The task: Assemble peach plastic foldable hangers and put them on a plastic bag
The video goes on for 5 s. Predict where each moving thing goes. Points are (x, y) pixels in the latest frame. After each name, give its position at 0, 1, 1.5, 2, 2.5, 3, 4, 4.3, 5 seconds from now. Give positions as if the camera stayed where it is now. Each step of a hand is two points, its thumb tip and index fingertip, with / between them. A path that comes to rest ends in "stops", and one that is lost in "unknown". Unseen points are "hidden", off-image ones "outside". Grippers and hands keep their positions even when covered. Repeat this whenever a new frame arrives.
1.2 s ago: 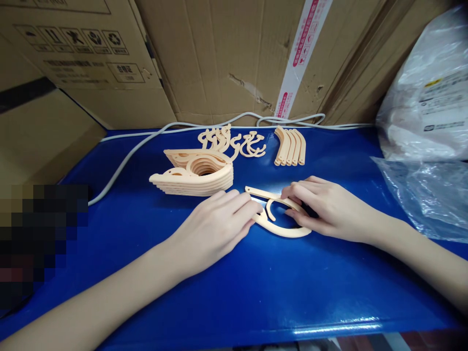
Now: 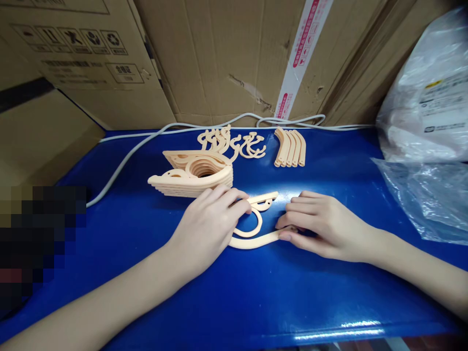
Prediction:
peach foldable hanger body: (249, 222) (248, 222) (248, 222) (248, 223) (247, 224) (243, 223) (257, 209) (258, 231) (262, 221)
peach hanger end clip: (235, 148) (235, 148) (233, 150) (231, 151) (245, 148) (265, 143) (283, 236) (289, 221) (288, 214)
left hand: (241, 210)/(249, 214) (234, 209)/(245, 214) (233, 211)/(245, 214) (233, 210)/(243, 215) (234, 209)/(244, 214) (231, 209)/(238, 214) (272, 235)/(264, 235) (278, 246)/(269, 224) (271, 237)/(264, 233)
right hand: (280, 232)/(280, 232) (213, 146)/(207, 145) (220, 149)/(214, 151) (235, 149)/(231, 153) (232, 151)/(235, 153) (280, 140)/(286, 145) (286, 266)/(276, 232) (292, 231)/(295, 235) (293, 218)/(292, 226)

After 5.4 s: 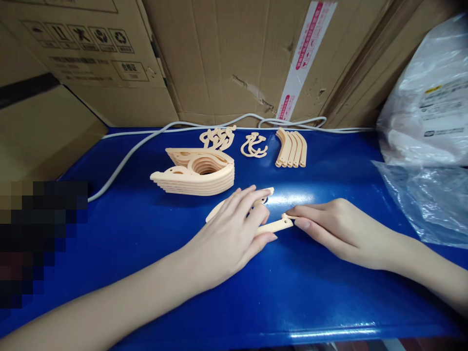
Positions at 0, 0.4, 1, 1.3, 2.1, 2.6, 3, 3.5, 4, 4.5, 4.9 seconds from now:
peach foldable hanger body: (263, 219) (264, 219) (266, 217) (266, 218) (266, 220) (265, 219) (268, 237) (260, 236) (258, 234) (252, 234) (262, 223)
peach hanger end clip: (291, 216) (298, 216) (301, 218) (300, 217) (303, 226) (305, 232) (325, 263) (321, 256) (301, 250) (283, 287) hidden
left hand: (273, 234)/(264, 229) (275, 233)/(267, 226) (277, 235)/(268, 228) (275, 234)/(269, 225) (277, 241)/(264, 236) (275, 237)/(264, 235) (284, 263)/(272, 241) (264, 233)/(277, 211) (263, 224)/(270, 196) stops
right hand: (293, 225)/(296, 236) (288, 228)/(284, 229) (291, 228)/(291, 234) (290, 226)/(298, 236) (294, 233)/(295, 222) (291, 231)/(301, 225) (306, 283)/(302, 244) (309, 310)/(286, 239) (289, 283)/(279, 239) (293, 316)/(266, 310) (293, 228)/(274, 224)

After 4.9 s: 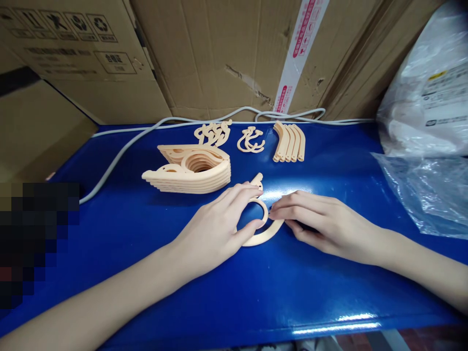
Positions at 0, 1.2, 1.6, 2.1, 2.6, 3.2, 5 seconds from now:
peach foldable hanger body: (260, 220) (280, 234) (278, 218) (280, 223) (276, 222) (188, 156) (189, 164)
peach hanger end clip: hidden (257, 237) (260, 229) (261, 234) (255, 234) (158, 162) (166, 169)
left hand: (259, 219)/(265, 196) (264, 251)/(272, 197) (265, 237)/(268, 189) (269, 246)/(269, 197) (255, 240)/(266, 189) (172, 162)/(182, 129) (146, 181)/(148, 169)
right hand: (291, 224)/(271, 221) (290, 214)/(277, 202) (296, 209)/(307, 221) (297, 218)/(303, 228) (326, 179)/(296, 213) (287, 223)/(269, 193) (285, 222)/(268, 194)

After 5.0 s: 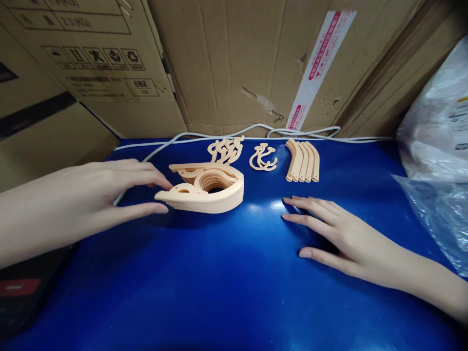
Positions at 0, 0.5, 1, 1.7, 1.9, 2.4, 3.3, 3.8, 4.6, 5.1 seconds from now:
left hand: (166, 207)/(166, 189) (169, 200)/(169, 195) (168, 169)/(166, 159) (184, 167)/(189, 164) (182, 170)/(188, 161) (181, 167)/(187, 162) (188, 167)/(188, 160) (179, 172)/(189, 159) (187, 165)/(189, 158) (193, 182)/(225, 159)

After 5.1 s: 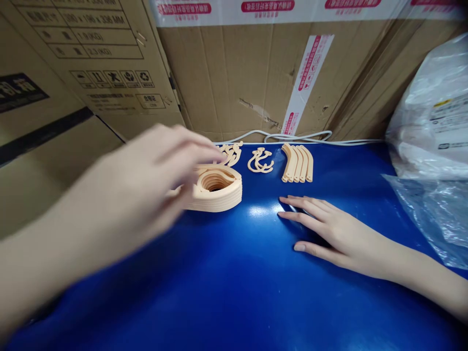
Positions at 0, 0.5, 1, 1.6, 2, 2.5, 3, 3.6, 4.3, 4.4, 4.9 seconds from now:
curved peach hanger arm: (305, 161) (305, 161) (305, 161) (317, 165) (332, 179) (292, 252) (278, 244) (277, 242) (278, 246) stops
curved peach hanger arm: (310, 161) (310, 161) (310, 161) (322, 164) (338, 176) (297, 243) (280, 235) (280, 234) (279, 237) stops
peach hanger hook: hidden hidden hidden hidden hidden hidden hidden hidden (253, 164) (252, 163) (264, 178)
left hand: (197, 177)/(223, 159) (273, 259)/(272, 217) (268, 255)/(273, 218) unknown
right hand: (296, 245)/(277, 216) (297, 245)/(282, 208) (308, 197)/(301, 174) (318, 182)/(331, 179) (340, 201)/(348, 189) (332, 283)/(324, 276) (309, 250)/(309, 250) (303, 250)/(300, 245) (252, 169)/(253, 168) (251, 167)/(254, 168) (271, 183)/(273, 188)

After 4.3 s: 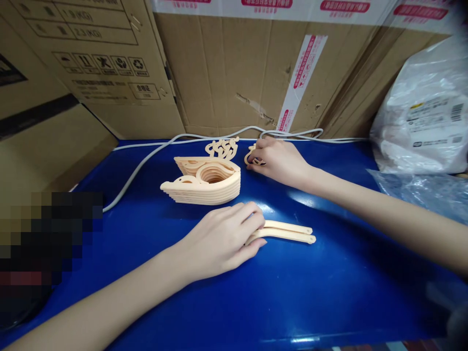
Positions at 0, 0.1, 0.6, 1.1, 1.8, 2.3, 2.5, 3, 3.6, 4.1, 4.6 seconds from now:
curved peach hanger arm: (276, 234) (277, 234) (278, 234) (283, 233) (280, 232) (280, 233) (279, 233) (289, 244) (303, 241) (261, 263) (251, 225)
curved peach hanger arm: (278, 225) (277, 225) (279, 226) (283, 225) (282, 224) (282, 224) (282, 224) (282, 224) (282, 224) (282, 224) (289, 229)
peach hanger hook: (250, 158) (249, 158) (262, 171) (291, 238) (279, 206) (287, 186) (286, 189) (285, 191) (285, 190) (281, 194) (279, 198)
left hand: (265, 238)/(257, 237) (263, 235)/(258, 234) (262, 231)/(263, 235) (267, 232)/(273, 226) (284, 244)/(256, 243) (263, 244)/(250, 238) (260, 240)/(255, 236) (266, 236)/(263, 232) (262, 216)/(260, 217) (266, 211)/(262, 228) (265, 229)/(248, 232)
right hand: (250, 163)/(250, 162) (248, 161)/(251, 163) (269, 175)/(270, 180) (312, 245)/(308, 249) (277, 223)/(274, 238) (284, 193)/(287, 200) (282, 200)/(285, 203) (281, 202)/(284, 205) (283, 198)/(277, 188) (281, 200)/(270, 183) (280, 205)/(269, 187)

